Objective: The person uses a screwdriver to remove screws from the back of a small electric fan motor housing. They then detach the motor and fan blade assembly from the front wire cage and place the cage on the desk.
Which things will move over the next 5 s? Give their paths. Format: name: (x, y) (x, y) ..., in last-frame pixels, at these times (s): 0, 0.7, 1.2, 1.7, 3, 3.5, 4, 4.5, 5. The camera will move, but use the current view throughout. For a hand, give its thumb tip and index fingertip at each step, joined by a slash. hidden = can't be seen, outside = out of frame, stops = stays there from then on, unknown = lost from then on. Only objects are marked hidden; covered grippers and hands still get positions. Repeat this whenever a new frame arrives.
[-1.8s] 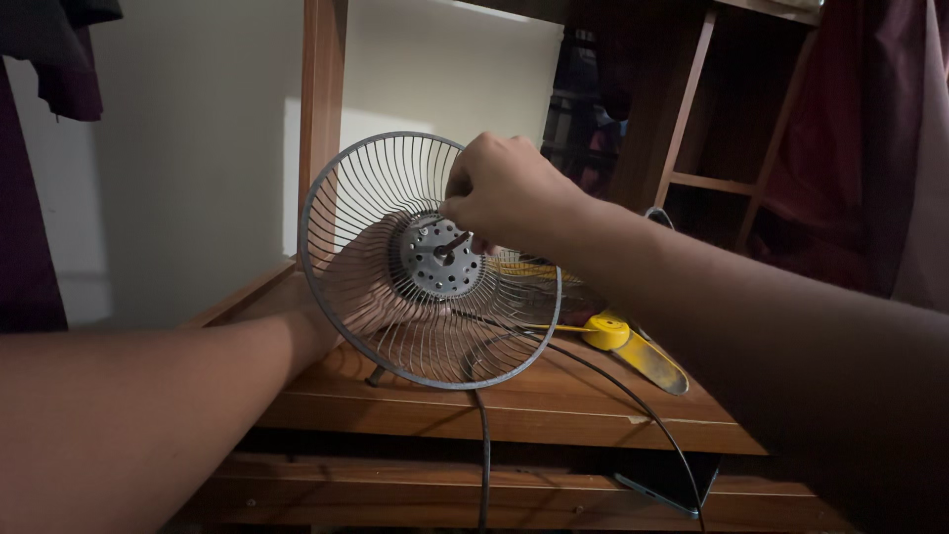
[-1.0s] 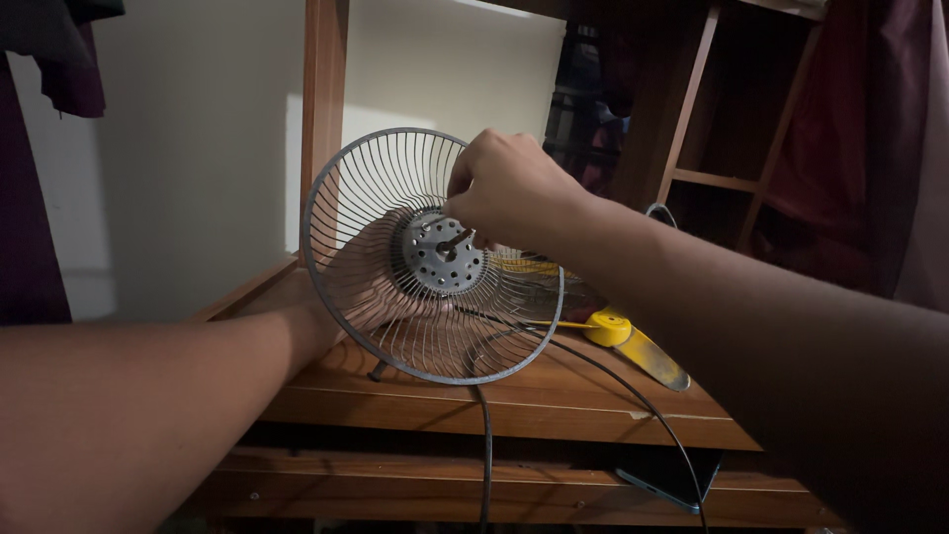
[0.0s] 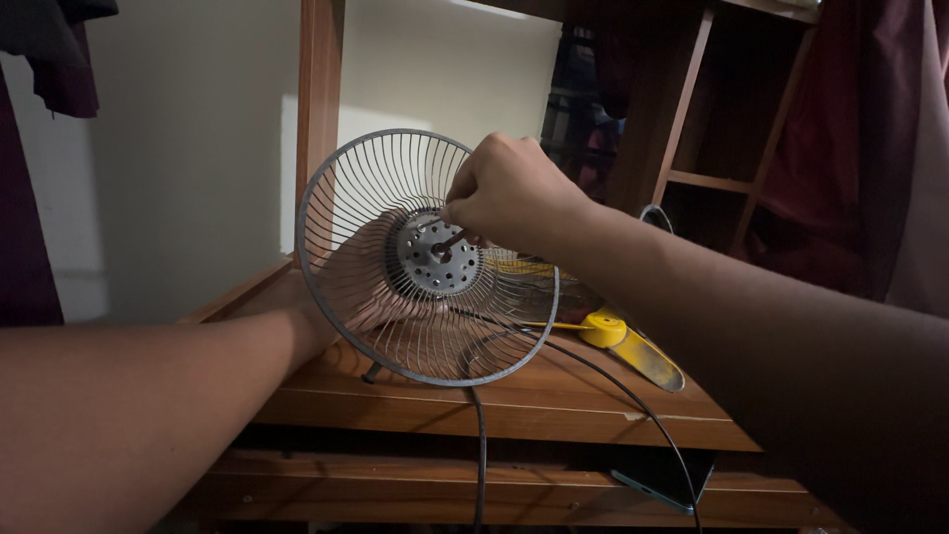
right hand: (454, 212)/(458, 216) (452, 211)/(460, 218) (454, 220)/(457, 212) (451, 214)/(459, 218) (454, 234)/(455, 227) (448, 218)/(454, 219) (449, 221)/(456, 219) (445, 220)/(450, 219) (444, 208)/(454, 214)

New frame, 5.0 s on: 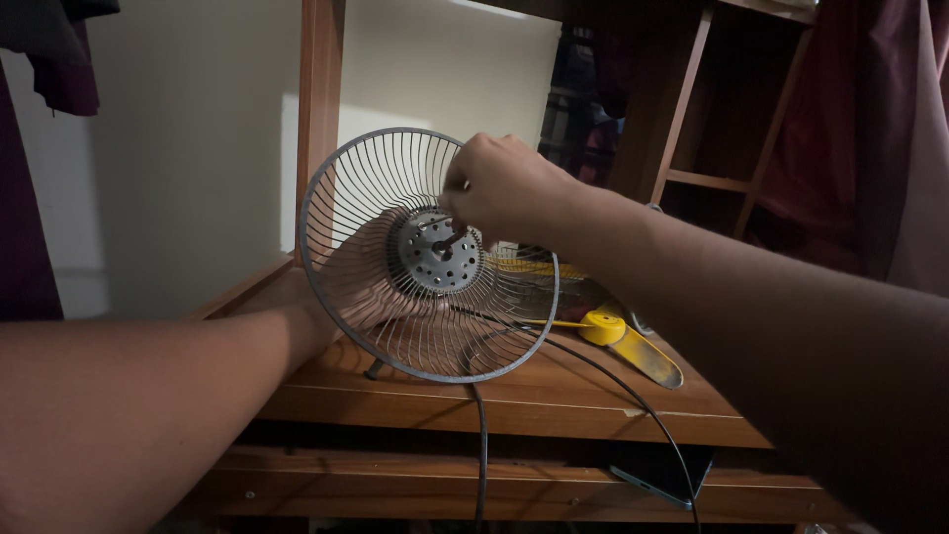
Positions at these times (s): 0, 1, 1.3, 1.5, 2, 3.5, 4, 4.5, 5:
right hand: (444, 204)/(454, 211) (457, 221)/(455, 215) (451, 222)/(457, 216) (462, 225)/(456, 216) (449, 218)/(457, 213) (440, 217)/(458, 218) (445, 210)/(464, 211) (459, 222)/(449, 214) (453, 231)/(453, 214)

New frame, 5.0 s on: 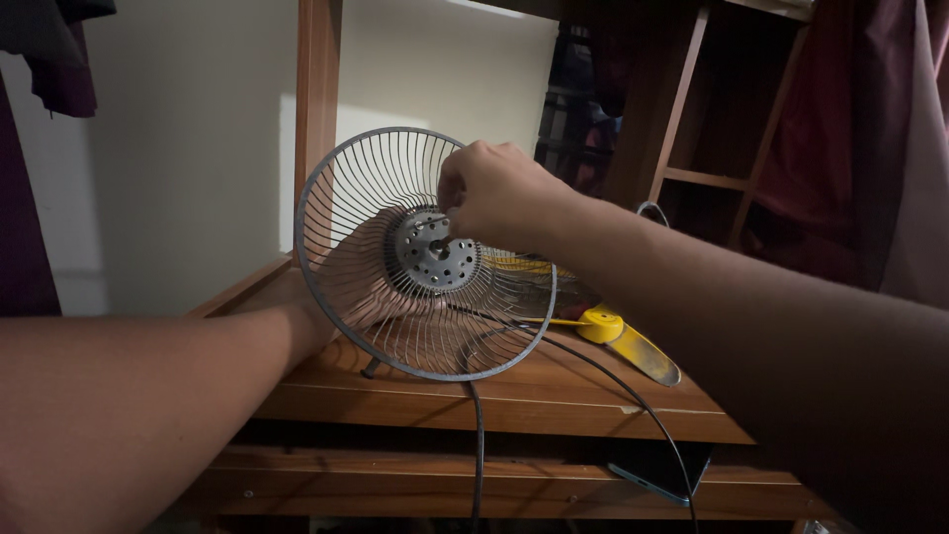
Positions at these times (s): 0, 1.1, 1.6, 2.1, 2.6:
left hand: (404, 218)/(435, 226) (400, 220)/(431, 225) (436, 266)/(441, 243) (401, 212)/(437, 227) (447, 316)/(439, 246)
right hand: (453, 231)/(452, 214) (450, 225)/(454, 221) (454, 228)/(460, 219) (450, 211)/(452, 208) (451, 203)/(461, 216)

